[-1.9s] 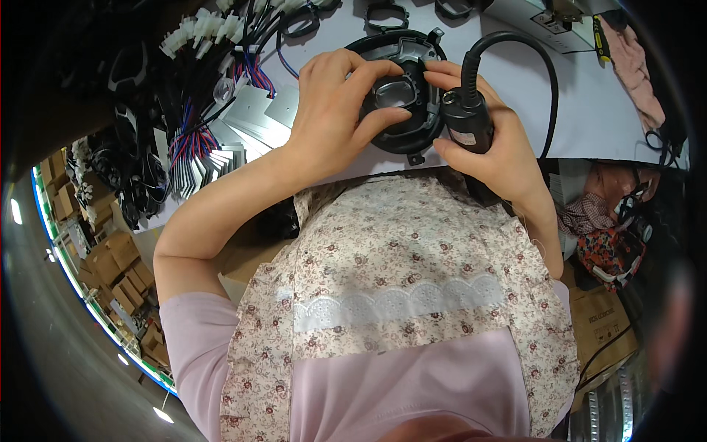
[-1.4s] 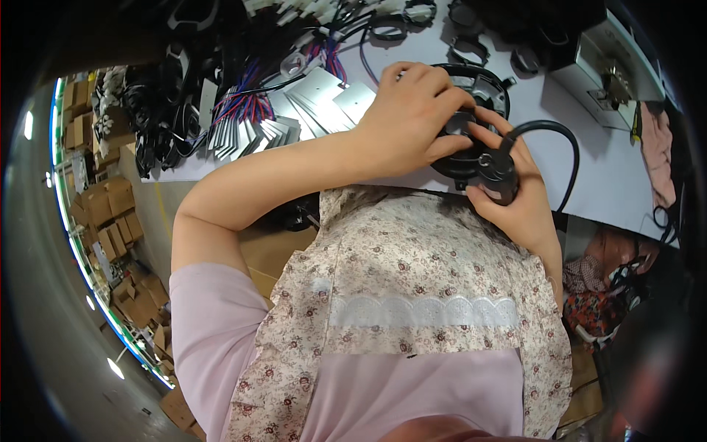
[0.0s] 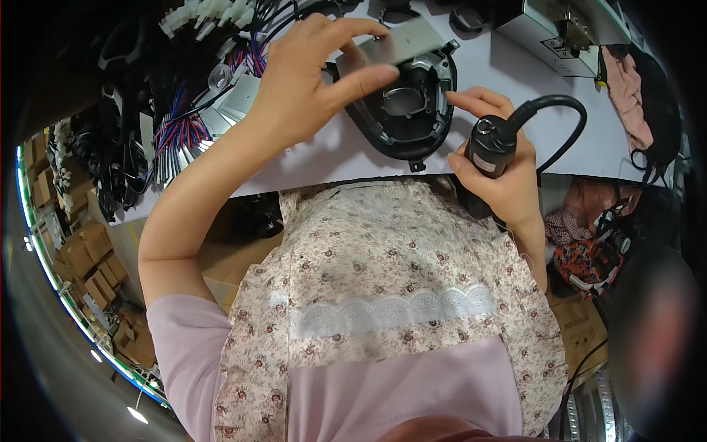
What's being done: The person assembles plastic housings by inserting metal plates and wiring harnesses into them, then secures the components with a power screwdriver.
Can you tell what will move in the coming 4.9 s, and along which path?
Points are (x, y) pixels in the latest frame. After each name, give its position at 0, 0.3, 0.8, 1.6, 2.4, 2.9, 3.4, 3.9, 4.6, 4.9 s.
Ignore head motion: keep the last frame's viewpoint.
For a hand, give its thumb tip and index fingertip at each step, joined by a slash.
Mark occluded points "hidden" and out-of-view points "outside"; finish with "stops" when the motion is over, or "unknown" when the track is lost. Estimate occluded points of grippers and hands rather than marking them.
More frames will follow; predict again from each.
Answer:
black power screwdriver: (488, 155) (467, 174) (465, 175) (620, 170) hidden (583, 42) (483, 25) (424, 30) hidden (637, 79)
metal plate with wiring harness: (398, 45) (398, 69) (401, 81) (405, 80) (406, 81) (404, 82) (401, 83) (404, 82) (406, 81) (399, 83)
left hand: (382, 86)/(384, 36) (382, 104)/(387, 54) (387, 117)/(393, 70) (390, 121)/(392, 71) (391, 117)/(390, 68) (400, 113)/(396, 72) (397, 113)/(395, 74) (399, 108)/(398, 71) (395, 113)/(394, 66) (390, 119)/(381, 53)
right hand: (456, 163)/(454, 105) (447, 185)/(430, 125) (442, 189)/(426, 128) (676, 196)/(680, 172) unknown

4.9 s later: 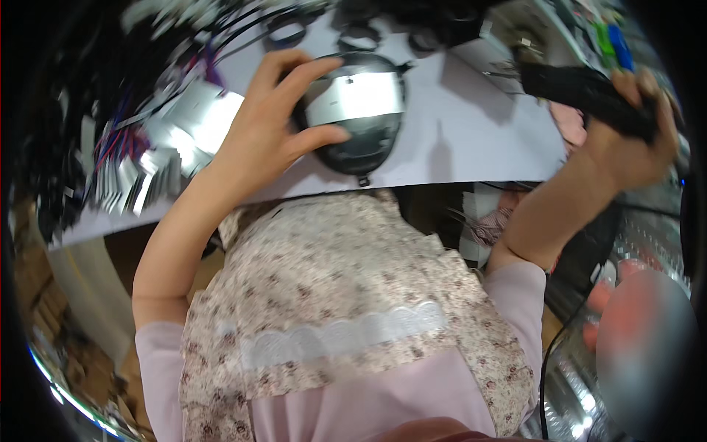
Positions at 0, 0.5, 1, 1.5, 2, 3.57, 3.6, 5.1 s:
black power screwdriver: (585, 97) (435, 54) (333, 47) (510, 96) (516, 150) (535, 196) (536, 195) hidden
black plastic housing: (355, 115) (348, 119) (351, 118) (346, 121) (340, 93) (343, 109) (342, 108) (76, 172)
metal plate with wiring harness: (353, 98) (350, 100) (352, 101) (349, 105) (348, 92) (342, 92) (342, 91) (89, 147)
left hand: (339, 135)/(336, 68) (335, 125)/(335, 77) (331, 121)/(334, 79) (343, 138)/(338, 70) (442, 203)/(426, 130) (334, 164)/(338, 149) (333, 163)/(337, 148) (203, 206)/(202, 207)
right hand: (662, 108)/(658, 96) outside outside (623, 128)/(638, 93) (610, 183)/(625, 154) (592, 216)/(607, 186) (591, 216)/(605, 185) (97, 114)/(91, 101)

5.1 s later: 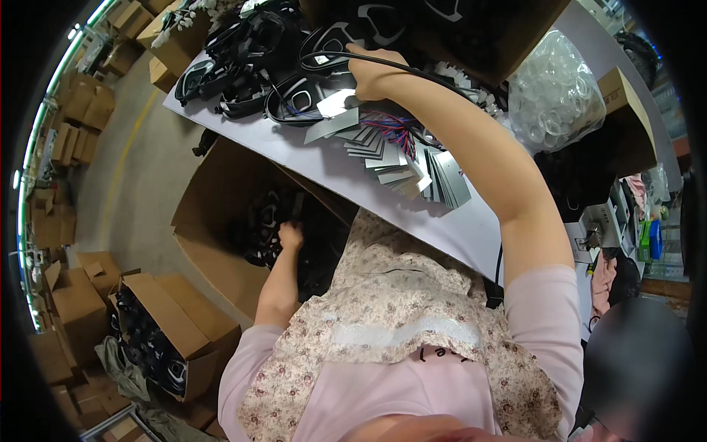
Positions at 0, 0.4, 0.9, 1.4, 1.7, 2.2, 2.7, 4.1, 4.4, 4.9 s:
black power screwdriver: hidden (379, 61) (559, 251) (515, 275) (513, 276) (520, 265) (539, 274) (531, 285) stops
black plastic housing: hidden (280, 205) (525, 200) (514, 246) (500, 247) (506, 241) stops
black plastic retaining ring: (503, 170) (503, 170) (503, 170) (503, 170) (503, 170) (503, 170) (503, 170) (499, 169) (523, 220) (517, 242)
clear plastic lens: hidden hidden hidden hidden hidden (543, 136) (507, 231) (496, 244) stops
left hand: (301, 225)/(297, 225) (287, 197)/(281, 190) (523, 214)/(527, 183) (516, 225)/(525, 192) (552, 124)/(545, 113) (542, 140)/(553, 131) (513, 221)/(515, 212) (494, 177)/(493, 167) (510, 226)/(511, 216) (502, 246)/(507, 239)
right hand: (366, 89)/(362, 75) (402, 77)/(392, 49) (550, 260)/(553, 216) (509, 289)/(510, 259) (507, 292)/(509, 265) (513, 277)/(526, 240) (523, 278)/(534, 247) (516, 286)/(527, 257) stops

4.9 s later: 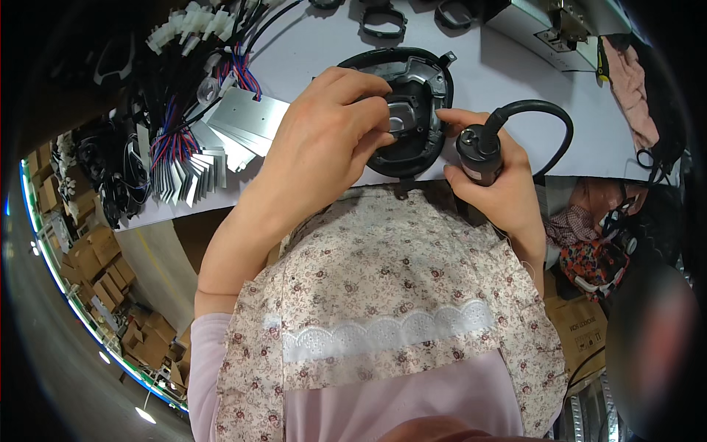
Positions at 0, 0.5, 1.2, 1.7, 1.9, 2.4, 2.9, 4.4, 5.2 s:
left hand: (382, 134)/(376, 123) (387, 143)/(379, 119) (399, 143)/(390, 83) (399, 141)/(389, 93) (399, 141)/(390, 93) (397, 145)/(391, 95) (400, 145)/(388, 91) (389, 146)/(374, 105) (246, 140)/(257, 94)

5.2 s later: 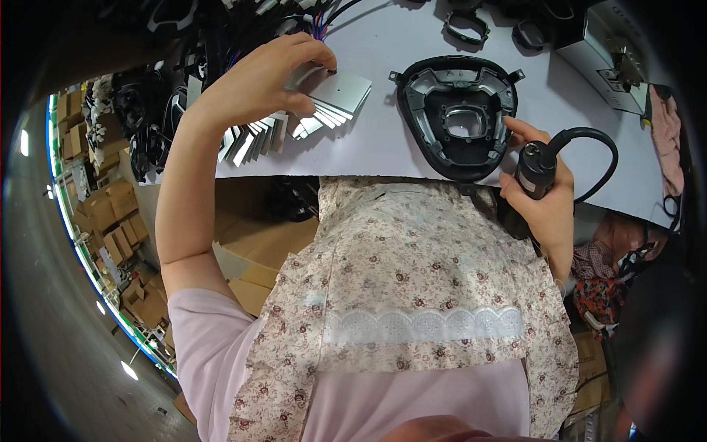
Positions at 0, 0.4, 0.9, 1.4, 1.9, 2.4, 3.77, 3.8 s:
metal plate with wiring harness: (331, 88) outside hidden (465, 110) (457, 74) (471, 101) (468, 106) (470, 107)
left hand: (307, 110)/(327, 67) (278, 11)/outside unknown
right hand: (508, 178)/(509, 125) (508, 180)/(509, 126) (508, 180)/(507, 128) (507, 179)/(507, 127) (506, 180)/(521, 114) (508, 179)/(516, 120) unknown

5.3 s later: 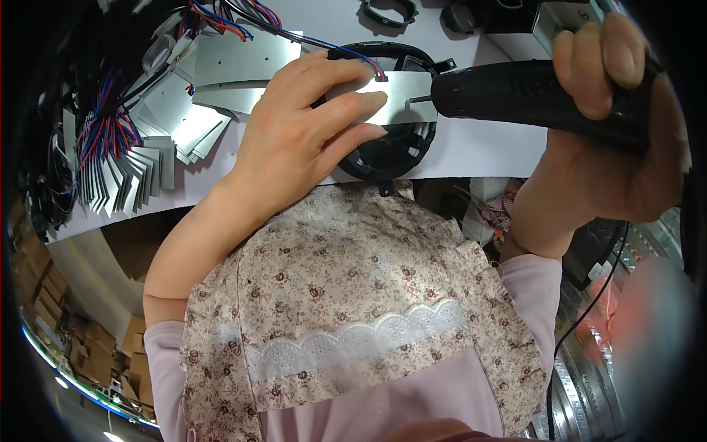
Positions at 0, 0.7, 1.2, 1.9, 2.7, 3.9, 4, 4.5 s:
black power screwdriver: (541, 97) (549, 91) (659, 164) (650, 108) (518, 90) (621, 144) (606, 178) (584, 161)
black plastic housing: (386, 114) (382, 117) (390, 114) (380, 109) (363, 129) (375, 130) (378, 121) hidden
metal plate with wiring harness: (387, 98) (388, 98) (396, 95) (382, 95) (379, 115) (376, 116) (386, 111) hidden
left hand: (366, 130)/(380, 98) (366, 125)/(379, 100) (367, 126)/(385, 68) (344, 128)/(337, 57) (357, 131)/(355, 73) (358, 177)/(355, 131) (359, 185)/(356, 166) unknown

